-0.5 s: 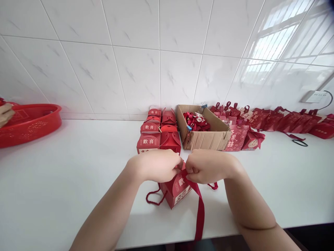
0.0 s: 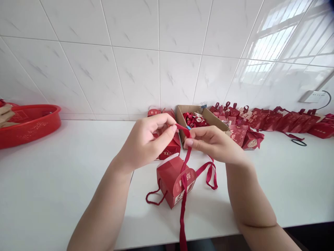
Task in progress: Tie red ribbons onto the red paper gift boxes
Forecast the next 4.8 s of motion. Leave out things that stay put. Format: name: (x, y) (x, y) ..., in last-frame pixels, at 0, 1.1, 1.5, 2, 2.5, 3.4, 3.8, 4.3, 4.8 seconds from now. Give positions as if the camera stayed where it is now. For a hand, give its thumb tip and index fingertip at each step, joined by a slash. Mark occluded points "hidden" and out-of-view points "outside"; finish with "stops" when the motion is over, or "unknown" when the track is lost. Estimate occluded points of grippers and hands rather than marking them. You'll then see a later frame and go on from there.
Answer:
red paper gift box with cord handle: (176, 181) (174, 181) (174, 181) (174, 182) (175, 182) (175, 180) (167, 171) (162, 171) (160, 172)
red satin ribbon: (184, 178) (184, 182) (185, 181) (185, 182) (185, 183) (165, 154) (157, 151) (153, 152) (159, 154)
right hand: (188, 141)/(192, 149) (185, 155)/(195, 159) (185, 157)/(193, 162) (179, 159)/(187, 164) (178, 158)/(186, 164) (193, 220)/(180, 210) (184, 195)/(181, 188) (184, 173)/(180, 171) (196, 150)/(197, 150)

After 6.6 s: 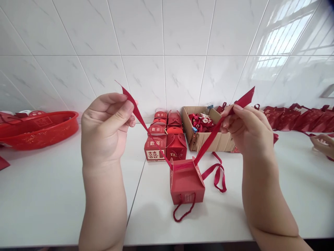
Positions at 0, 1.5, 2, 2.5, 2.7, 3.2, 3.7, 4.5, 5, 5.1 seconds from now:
red paper gift box with cord handle: (186, 182) (187, 195) (190, 193) (186, 191) stops
red satin ribbon: (183, 166) (185, 176) (188, 175) (185, 127) (183, 127) (183, 130) (180, 137) (178, 133) (182, 155) (183, 168)
left hand: (134, 106)/(124, 99) (167, 119)/(164, 100) (170, 119)/(167, 101) (183, 128)/(179, 129) (182, 128)/(170, 120) (185, 130)/(185, 142) (176, 133)/(181, 141) (162, 127)/(163, 126) (142, 157)/(140, 161) (128, 171)/(125, 176)
right hand: (233, 108)/(231, 124) (223, 103)/(211, 110) (220, 104)/(211, 116) (186, 125)/(179, 131) (183, 133)/(181, 139) (187, 124)/(187, 138) (185, 134)/(189, 146) (202, 123)/(201, 136) (226, 144)/(230, 157) (235, 157)/(240, 169)

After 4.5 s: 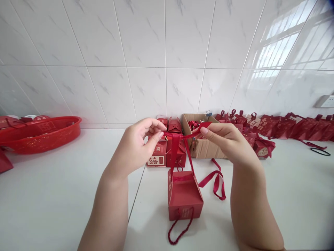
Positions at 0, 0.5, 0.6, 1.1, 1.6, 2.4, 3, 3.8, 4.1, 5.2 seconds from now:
red satin ribbon: (178, 139) (182, 161) (183, 173) (179, 186) (179, 186) (183, 183) (187, 177) (182, 181) (187, 171) (191, 180)
left hand: (164, 133)/(165, 132) (145, 162)/(142, 166) (130, 176)/(126, 180) (118, 198)/(117, 202) (116, 190)/(115, 192) (173, 188)/(172, 173) (187, 170)/(185, 175) (183, 173)/(179, 186) (177, 153)/(186, 161) (185, 182)/(181, 183)
right hand: (200, 130)/(200, 143) (223, 150)/(228, 163) (233, 164)/(238, 176) (245, 195)/(244, 204) (251, 183)/(253, 194) (202, 181)/(207, 189) (186, 176)/(184, 175) (183, 184)/(183, 189) (182, 179)/(185, 188) (191, 163)/(199, 161)

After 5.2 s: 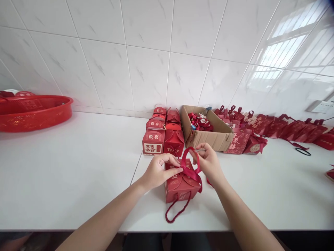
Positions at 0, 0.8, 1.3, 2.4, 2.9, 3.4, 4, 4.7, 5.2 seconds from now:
red satin ribbon: (188, 167) (183, 166) (181, 166) (184, 169) (184, 166) (185, 167) (184, 171) (181, 167) (181, 168)
left hand: (182, 169)/(178, 169) (180, 164)/(176, 165) (179, 165)/(179, 163) (179, 169)/(178, 169) (176, 167)/(176, 169) (175, 166)/(176, 168) (176, 165)/(177, 168) (173, 164)/(173, 169) (176, 168)/(176, 168)
right hand: (189, 151)/(196, 151) (179, 171)/(177, 159) (182, 166)/(179, 163) (192, 155)/(187, 154) (186, 158)/(184, 163) (180, 151)/(178, 158) (181, 163)/(178, 166) (186, 153)/(189, 156) (181, 158)/(178, 156)

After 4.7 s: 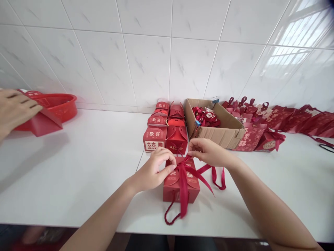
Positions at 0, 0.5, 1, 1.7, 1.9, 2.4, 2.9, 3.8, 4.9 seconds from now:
red paper gift box with cord handle: (181, 181) (183, 179) (176, 187) (174, 188) (174, 188) (174, 189) (174, 189) (174, 188) (172, 187)
red satin ribbon: (183, 168) (183, 169) (176, 174) (177, 177) (176, 179) (176, 180) (176, 179) (175, 177) (174, 176)
left hand: (174, 165)/(174, 170) (178, 169)/(177, 168) (174, 164)/(171, 168) (174, 178)/(173, 179) (174, 182)/(169, 179) (174, 185)/(168, 184) (173, 178)/(170, 179) (173, 173)/(168, 175) (173, 165)/(156, 167)
right hand: (189, 152)/(192, 155) (183, 158)/(180, 155) (178, 169)/(189, 170) (180, 176)/(190, 174) (180, 180)/(189, 175) (177, 176)/(181, 180) (178, 178)/(193, 177) (176, 171)/(194, 174) (178, 179)/(195, 175)

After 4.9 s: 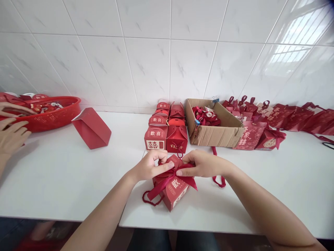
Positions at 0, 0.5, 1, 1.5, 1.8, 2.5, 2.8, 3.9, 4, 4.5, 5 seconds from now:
red paper gift box with cord handle: (172, 183) (173, 183) (173, 182) (174, 180) (174, 180) (175, 181) (175, 181) (176, 178) stops
red satin ribbon: (174, 173) (176, 172) (174, 167) (174, 169) (174, 169) (179, 168) (179, 168) (179, 167) (179, 167) (180, 166) (175, 167)
left hand: (173, 163)/(157, 165) (177, 168)/(156, 166) (175, 163)/(155, 164) (168, 148)/(156, 162) (173, 155)/(173, 161) (179, 167)/(178, 170) (179, 169)/(176, 173) (182, 165)/(179, 169) (182, 165)/(179, 169) (181, 163)/(178, 165) (163, 157)/(164, 160)
right hand: (178, 176)/(194, 172) (177, 163)/(194, 165) (180, 159)/(194, 161) (186, 162)/(203, 165) (184, 161)/(198, 164) (185, 160)/(198, 159) (185, 158)/(199, 156) (194, 182)/(206, 184) (195, 184)/(206, 187) (198, 190)/(211, 190) (187, 154)/(180, 153)

